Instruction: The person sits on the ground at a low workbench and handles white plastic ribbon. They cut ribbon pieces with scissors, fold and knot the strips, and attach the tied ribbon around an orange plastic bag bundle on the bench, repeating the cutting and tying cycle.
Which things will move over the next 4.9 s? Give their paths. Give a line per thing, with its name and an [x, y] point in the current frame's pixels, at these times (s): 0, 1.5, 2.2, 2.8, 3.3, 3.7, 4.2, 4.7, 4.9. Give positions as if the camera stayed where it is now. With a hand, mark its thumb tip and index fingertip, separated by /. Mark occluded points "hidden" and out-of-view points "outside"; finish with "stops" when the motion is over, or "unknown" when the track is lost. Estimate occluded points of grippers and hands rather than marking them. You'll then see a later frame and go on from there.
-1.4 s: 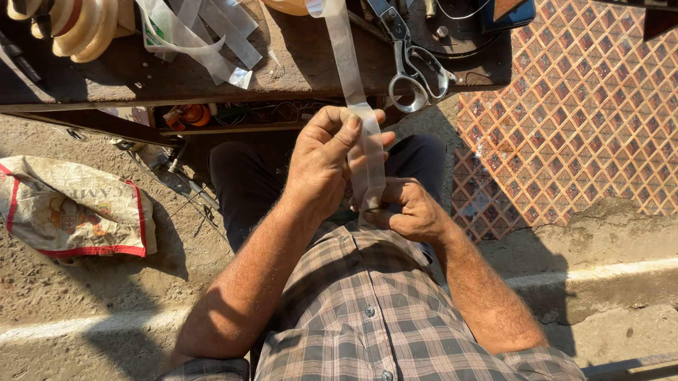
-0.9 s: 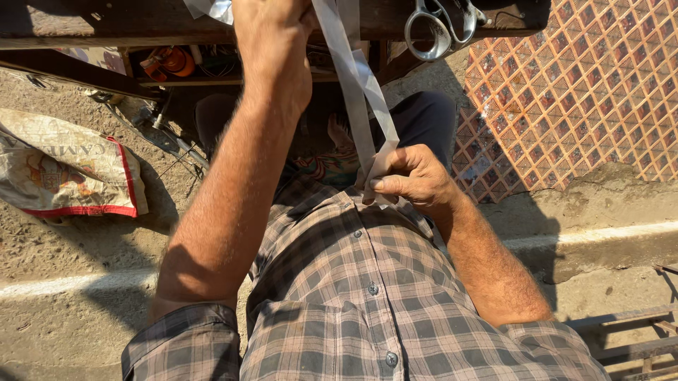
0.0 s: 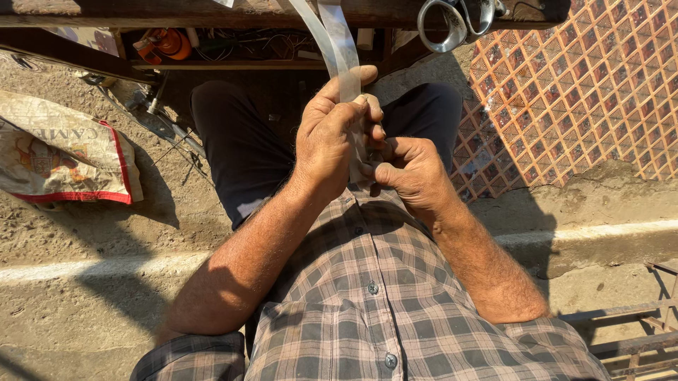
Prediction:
large metal scissors: [450, 18] [450, 18] [450, 18] [450, 18] [450, 18] outside [374, 68] [358, 26] [359, 16]
white plastic ribbon strip: [352, 95] [335, 84] [349, 68] [347, 83] [306, 96] [249, 108] [233, 92] [224, 78] [226, 74]
left hand: [356, 105]/[373, 71] [351, 96]/[364, 76] [357, 67]/[378, 84] outside outside outside outside outside outside
right hand: [370, 168]/[367, 162] [362, 179]/[376, 181] [368, 174]/[391, 169] [375, 179]/[398, 175] [445, 33]/[455, 13] [450, 47]/[473, 19] [395, 133]/[397, 126] [390, 95]/[396, 92] [382, 87]/[392, 86]

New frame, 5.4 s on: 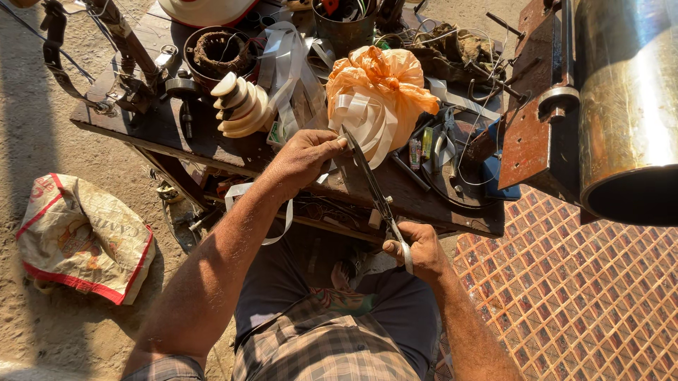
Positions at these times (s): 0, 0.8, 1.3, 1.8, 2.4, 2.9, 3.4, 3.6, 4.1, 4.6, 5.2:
large metal scissors: [383, 206] [432, 220] [430, 200] [411, 182] [417, 184] stops
orange plastic bag bundle: [376, 97] [376, 97] [376, 97] [376, 97] [376, 97] [376, 97] [376, 97] [391, 90] [397, 103] [396, 99] [381, 157]
white plastic ribbon strip: [286, 222] [267, 97] [278, 82] [292, 62] stops
white plastic ribbon strip: hidden hidden hidden [298, 154] [348, 140] [384, 171] [406, 160] [416, 142] [463, 226] [508, 238] [391, 272]
left hand: [344, 140]/[355, 150] outside unknown
right hand: [383, 245]/[393, 249] [428, 257]/[449, 264] [443, 229]/[452, 221] [443, 215]/[433, 198] [387, 150]/[412, 123] [397, 121]/[402, 109] [429, 132]/[429, 135] [413, 156]/[414, 151] [531, 290]/[549, 285] outside [427, 331]/[409, 310]

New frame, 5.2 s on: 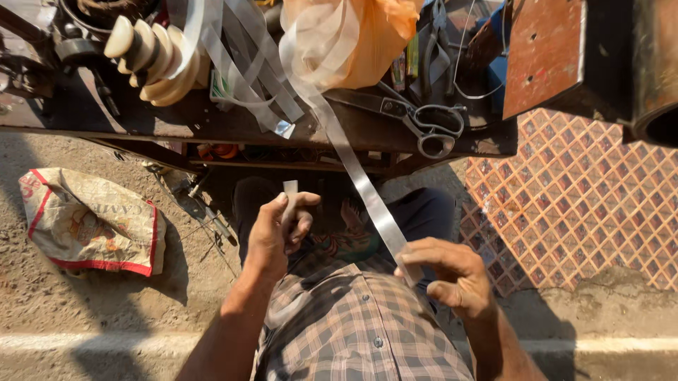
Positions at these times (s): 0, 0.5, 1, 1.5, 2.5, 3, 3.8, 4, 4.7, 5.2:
white plastic ribbon strip: [383, 222] [369, 223] [371, 204] [367, 214] [380, 194] [386, 199] [379, 207] [375, 202] stops
left hand: [283, 195]/[309, 197] [360, 221]/[367, 223] [355, 170]/[358, 171] [345, 115]/[348, 113] [390, 213]/[404, 208] [385, 206]/[397, 207] [383, 199]/[397, 199] [380, 197]/[394, 197] stops
right hand: [429, 284]/[407, 262] [379, 255]/[374, 246] [352, 261]/[361, 245] [368, 258]/[359, 259] [388, 264]/[385, 261] [408, 249]/[389, 253] [390, 263]/[396, 259] [387, 262]/[393, 254] [384, 263]/[395, 257] [386, 261]/[396, 259]

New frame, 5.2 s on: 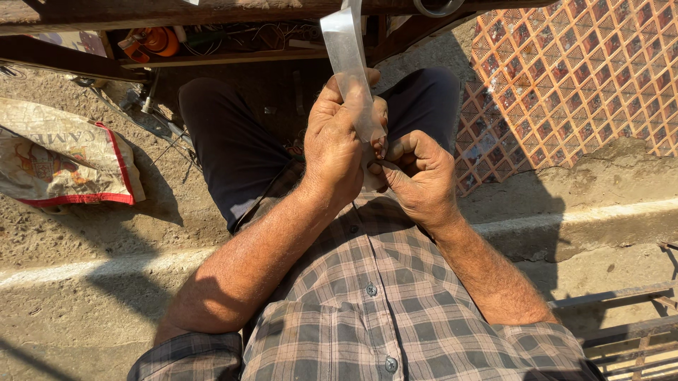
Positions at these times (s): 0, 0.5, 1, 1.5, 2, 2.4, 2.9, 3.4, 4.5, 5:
large metal scissors: [438, 6] [438, 6] [438, 6] [438, 6] [438, 6] outside [385, 104] [365, 108] [414, 29] outside
white plastic ribbon strip: [355, 85] [369, 115] [388, 124] [365, 128] [284, 38] [281, 31] [266, 31] [283, 32] [159, 40] outside
left hand: [357, 80]/[375, 76] [368, 75]/[374, 68] [361, 34]/[387, 46] [347, 35]/[370, 49] [277, 38]/[296, 60] [273, 33]/[294, 52] [261, 31]/[283, 50] [276, 28]/[285, 59] outside unknown
right hand: [376, 165]/[388, 161] [393, 175]/[404, 175] [412, 191]/[424, 190] [398, 174]/[405, 169] outside outside [401, 153]/[397, 155] [379, 168]/[396, 160] [415, 94]/[447, 86] outside

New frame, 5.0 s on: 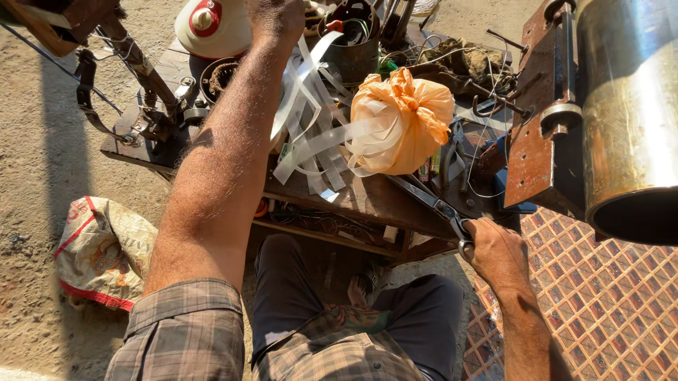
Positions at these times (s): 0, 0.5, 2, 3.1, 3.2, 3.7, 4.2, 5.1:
white plastic ribbon strip: [307, 150] [288, 89] hidden hidden hidden hidden hidden hidden
white plastic ribbon strip: [312, 148] hidden [363, 233] [383, 258] [384, 259] [397, 233] [392, 228] [392, 223]
right hand: [460, 239]/[467, 227] [426, 223]/[428, 204] [383, 238]/[377, 229] [400, 304]/[390, 302] [392, 302]/[391, 306] [402, 297]/[395, 297] [402, 296]/[402, 287] [405, 288]/[415, 289]

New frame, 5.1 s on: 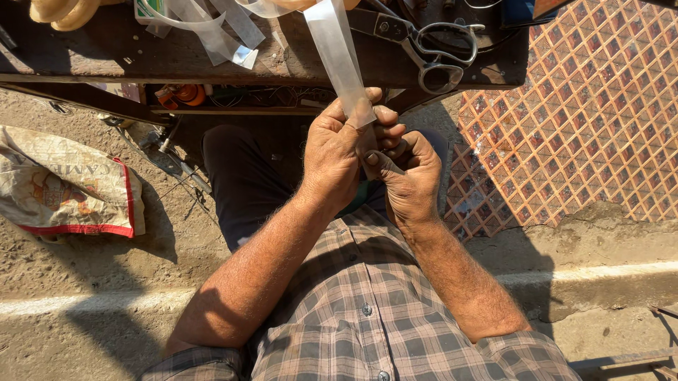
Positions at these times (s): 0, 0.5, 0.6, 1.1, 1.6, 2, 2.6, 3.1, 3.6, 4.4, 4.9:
orange plastic bag bundle: [297, 5] [297, 5] [297, 5] [297, 5] [297, 5] [297, 5] outside outside outside stops
white plastic ribbon strip: [344, 74] [346, 76] [346, 73] [349, 104] [361, 148] [355, 146] [316, 187] [291, 187] [324, 181] [330, 164] [314, 176]
left hand: [360, 103]/[377, 94] [362, 106]/[377, 101] [361, 106]/[376, 103] [349, 71]/[361, 82] [326, 28]/[352, 52] [325, 18]/[348, 40] [322, 70]/[336, 100] [283, 90]/[303, 115] [305, 79]/[326, 98] [310, 61]/[334, 72] [308, 64]/[324, 82]
right hand: [375, 156]/[387, 154] [371, 157]/[383, 152] [371, 158]/[382, 152] [366, 179]/[381, 178] [375, 194]/[389, 195] [366, 199]/[380, 195] [349, 9]/outside [356, 14]/outside [318, 169]/[321, 164] [330, 173]/[340, 182] [348, 153]/[353, 152]

